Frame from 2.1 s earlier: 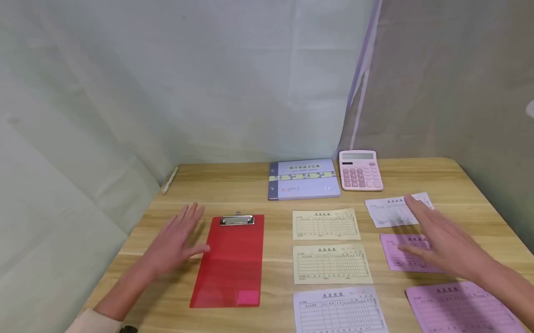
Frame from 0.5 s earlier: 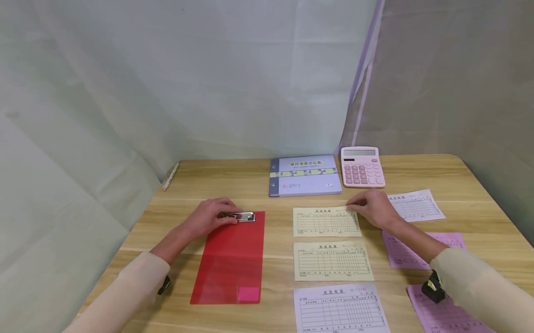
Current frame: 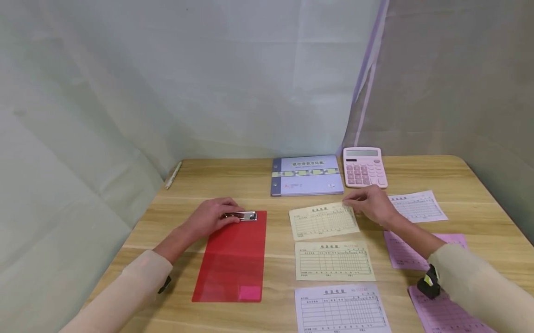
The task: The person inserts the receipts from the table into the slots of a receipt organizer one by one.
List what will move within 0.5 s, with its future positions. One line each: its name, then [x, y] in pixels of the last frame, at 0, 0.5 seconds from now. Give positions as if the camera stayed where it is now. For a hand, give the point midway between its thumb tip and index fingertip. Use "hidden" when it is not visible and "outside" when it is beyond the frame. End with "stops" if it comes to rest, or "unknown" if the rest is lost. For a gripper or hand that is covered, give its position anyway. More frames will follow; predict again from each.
yellow receipt: [324, 221] [299, 212]
right hand: [336, 203] [313, 194]

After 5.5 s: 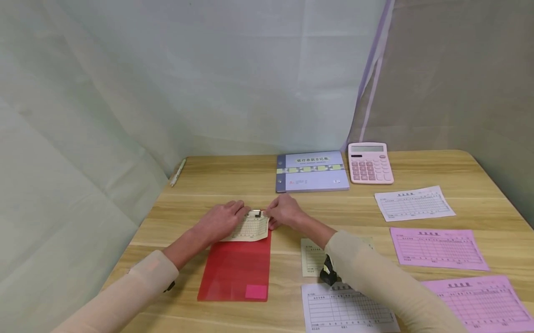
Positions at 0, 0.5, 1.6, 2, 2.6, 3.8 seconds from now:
yellow receipt: [315, 259] [315, 259] [315, 259] [315, 259] [315, 259] [348, 256]
right hand: [255, 217] [255, 217] [258, 219] [273, 201] [315, 200] [345, 241]

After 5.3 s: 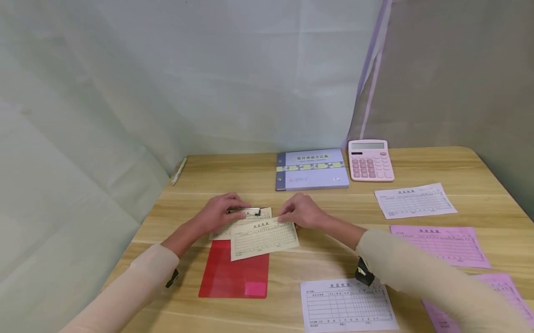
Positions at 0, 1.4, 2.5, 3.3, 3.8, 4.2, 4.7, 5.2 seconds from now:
yellow receipt: [264, 238] [241, 235] [245, 226] stops
right hand: [270, 220] [255, 218] [256, 216] [257, 214] [258, 216] [258, 213] [261, 211] [286, 189]

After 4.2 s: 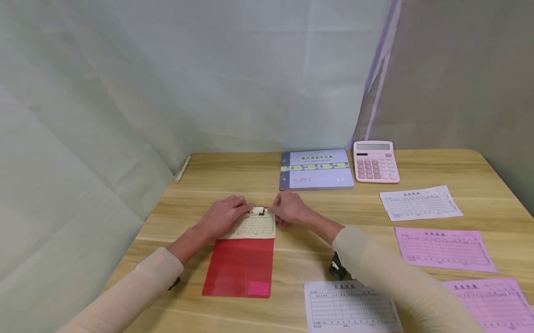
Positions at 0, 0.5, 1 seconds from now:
right hand: [262, 212] [265, 210] [291, 189]

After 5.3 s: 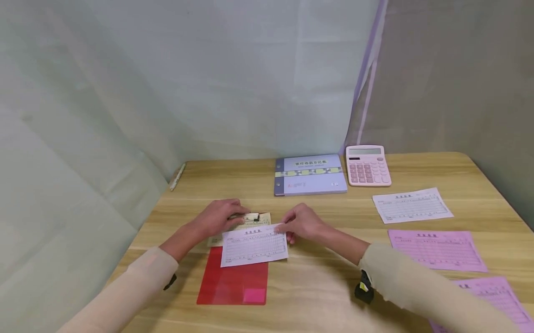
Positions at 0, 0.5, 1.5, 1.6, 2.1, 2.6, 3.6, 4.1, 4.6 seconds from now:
white receipt: [255, 245] [243, 240] [245, 231] stops
right hand: [268, 233] [258, 228] [257, 225] [256, 225] [256, 224] [258, 225] [258, 223] [264, 216] [299, 194]

